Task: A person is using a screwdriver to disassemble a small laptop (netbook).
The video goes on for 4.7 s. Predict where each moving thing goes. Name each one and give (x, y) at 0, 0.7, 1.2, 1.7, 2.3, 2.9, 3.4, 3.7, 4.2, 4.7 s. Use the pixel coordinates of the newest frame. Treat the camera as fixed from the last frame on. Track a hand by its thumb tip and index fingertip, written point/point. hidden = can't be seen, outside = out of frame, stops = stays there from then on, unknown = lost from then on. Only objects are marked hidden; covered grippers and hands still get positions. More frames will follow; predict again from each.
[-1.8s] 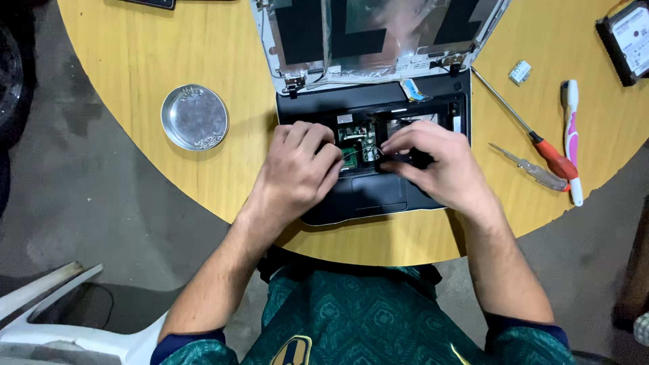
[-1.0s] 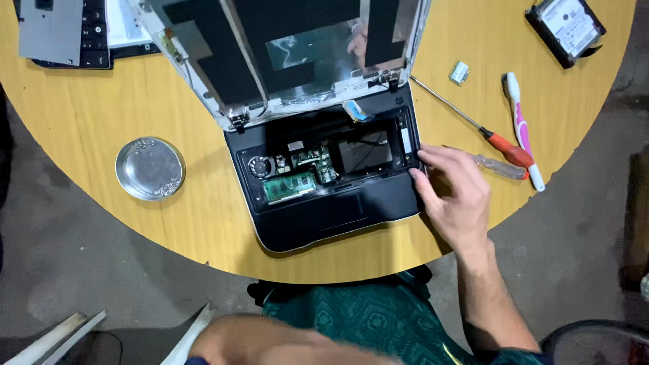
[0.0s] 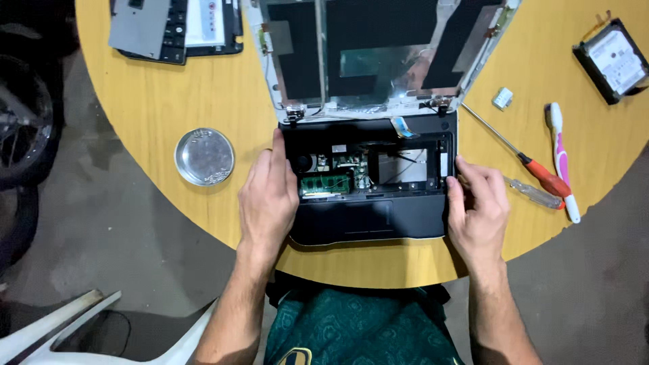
open black and white netbook: (367, 143) (369, 140) (365, 150) (372, 140) (377, 117) (371, 112) stops
long screwdriver with red handle: (524, 159) (524, 159) (524, 159) (524, 159) (524, 159) (524, 159) (524, 159) (531, 157) (560, 149) (630, 191)
left hand: (284, 165)/(279, 132) (285, 158)/(278, 126) (290, 240)/(284, 187) (289, 233)/(296, 200) (307, 214)/(301, 180) (308, 207)/(293, 186) (370, 195)/(362, 163) (440, 219)/(453, 183) (447, 214)/(473, 185) (429, 222)/(459, 200)
right hand: (453, 179)/(458, 160) (455, 177)/(461, 159) (451, 176)/(454, 162) (458, 177)/(459, 163) (465, 149)/(469, 135) (464, 140)/(468, 126) (547, 171)/(556, 155) (541, 177)/(557, 161) (580, 170)/(586, 164) outside

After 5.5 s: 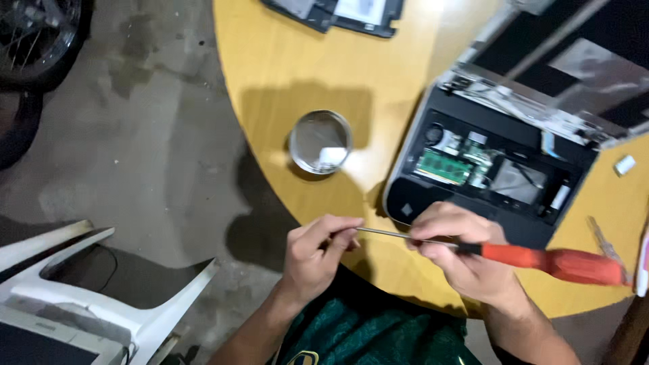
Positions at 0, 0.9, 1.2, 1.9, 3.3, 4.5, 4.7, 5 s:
long screwdriver with red handle: (482, 249) (413, 151) (411, 154) (448, 148) outside (625, 269) (626, 271) (638, 276)
tiny metal screw: hidden hidden hidden (325, 166) (551, 225) (527, 261) stops
left hand: (351, 229)/(360, 221) (368, 227)/(380, 210) (364, 226)/(380, 214) (362, 228)/(368, 221) (490, 199)/(500, 200) (542, 268)/(548, 253) (545, 270)/(549, 258) (535, 263)/(539, 262)
right hand: (429, 246)/(419, 236) (359, 148)/(350, 156) (356, 152)/(348, 157) (402, 143)/(378, 156) outside/(633, 244) (624, 263)/(589, 264) (625, 266)/(590, 266) (637, 271)/(599, 270)

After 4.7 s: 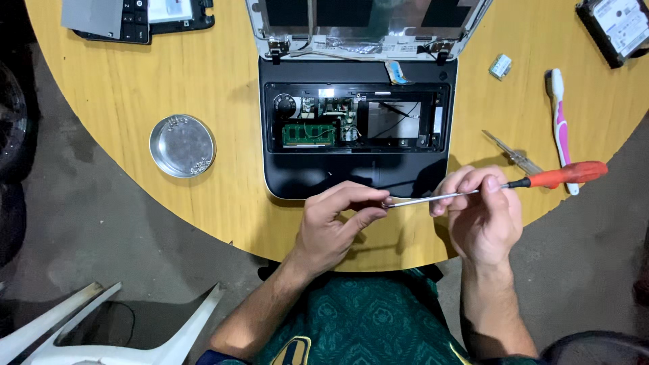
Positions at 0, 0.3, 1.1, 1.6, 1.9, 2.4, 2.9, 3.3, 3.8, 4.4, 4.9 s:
long screwdriver with red handle: (507, 185) (514, 187) (519, 189) (536, 204) (565, 223) (572, 164) (533, 167) (530, 151) (500, 150) (530, 178) (523, 187)
tiny metal screw: (387, 206) (387, 206) (389, 199) (394, 201) (416, 212) (442, 148) (440, 149) hidden hidden hidden hidden
left hand: (389, 208)/(388, 195) (380, 204)/(380, 202) (382, 199)/(385, 201) (391, 202)/(391, 201) (413, 214)/(415, 205) (422, 210)/(428, 173) (418, 183)/(437, 160) (518, 158)/(521, 147) (500, 158)/(505, 152) (516, 204)/(566, 169) (508, 182)/(541, 164)
right hand: (491, 180)/(464, 190) (498, 182)/(470, 191) (497, 183)/(470, 192) (483, 198)/(458, 202) (450, 208)/(431, 209) (476, 145)/(457, 150) (448, 148)/(447, 151) (453, 158)/(465, 157) (450, 158)/(457, 164) (524, 190)/(586, 197) (514, 201)/(568, 205)

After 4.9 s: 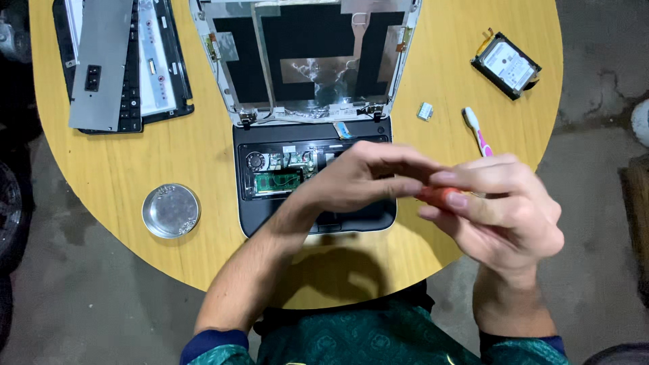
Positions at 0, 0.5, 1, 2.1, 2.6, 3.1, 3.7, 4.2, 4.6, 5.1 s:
long screwdriver with red handle: (428, 194) (428, 184) (433, 182) (433, 174) (478, 192) (502, 201) (493, 207) (494, 211) (434, 203) (412, 197)
left hand: (418, 192)/(440, 176) (418, 183)/(436, 161) (423, 181)/(438, 191) (372, 233)/(382, 220) (331, 236)/(339, 226) (287, 220)/(302, 205) (312, 213)/(308, 209) (295, 214)/(310, 214) (307, 221)/(317, 211) (313, 220)/(315, 213)
right hand: (424, 205)/(453, 200) (437, 187)/(444, 176) (448, 186)/(448, 178) (431, 175)/(462, 159) unknown

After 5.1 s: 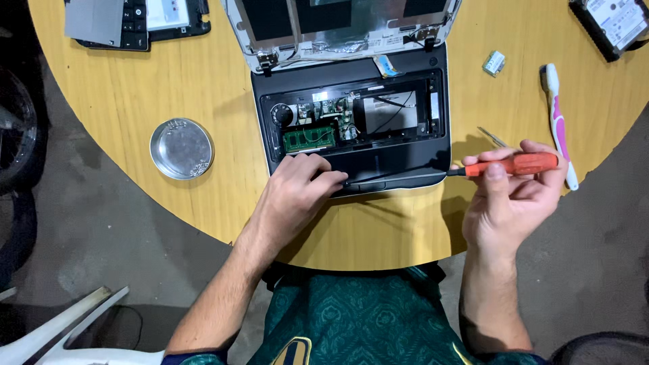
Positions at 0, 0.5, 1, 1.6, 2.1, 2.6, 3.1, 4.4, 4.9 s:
long screwdriver with red handle: (458, 171) (471, 169) (486, 177) (502, 185) (520, 194) (523, 197) (531, 194) (579, 39) (528, 38)
tiny metal screw: hidden (353, 173) (360, 180) (368, 190) (374, 203) (378, 206) (387, 201) (445, 51) hidden
left hand: (336, 181)/(339, 174) (341, 183)/(341, 169) (353, 183)/(357, 177) (363, 193)/(361, 183) (372, 207)/(371, 200) (376, 209)/(378, 206) (384, 204)/(385, 199) (413, 169)/(417, 152) (422, 145)/(426, 121)
right hand: (492, 160)/(522, 152) (511, 160)/(546, 150) (531, 169)/(564, 158) (554, 175)/(582, 164) (585, 186)/(604, 170) (586, 185)/(615, 174) (557, 196)/(603, 146) (557, 33)/(584, 3) (483, 40)/(514, 29)

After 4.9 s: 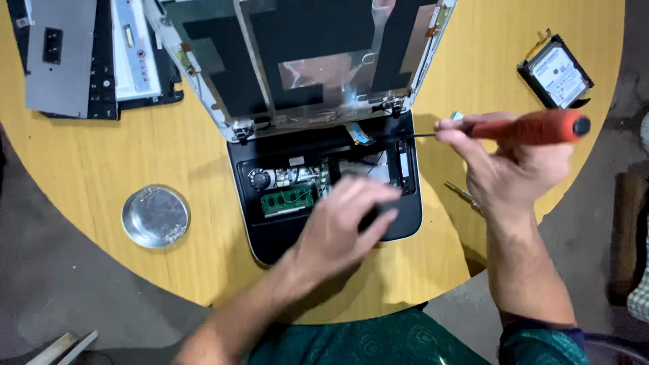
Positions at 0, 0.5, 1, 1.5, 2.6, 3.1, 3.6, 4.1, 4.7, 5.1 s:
long screwdriver with red handle: (482, 130) (504, 119) (529, 127) (510, 131) (508, 135) (496, 149) (497, 145) (506, 128) (610, 193) (552, 188)
left hand: (395, 216)/(397, 195) (505, 140)/(536, 75) (511, 141)/(511, 117) (490, 143)/(498, 125) (478, 138)/(481, 137) (480, 151)/(494, 148) (482, 172)/(492, 142) (480, 155)/(497, 115) (326, 231)/(308, 210) (321, 225)/(316, 214)
right hand: (444, 127)/(469, 121) (505, 164)/(635, 106) (565, 151)/(580, 134) (522, 148)/(555, 132) (521, 149)/(559, 146) (493, 162)/(546, 160) (511, 145)/(543, 151) (492, 129)/(532, 99) outside (640, 180)/(635, 161)

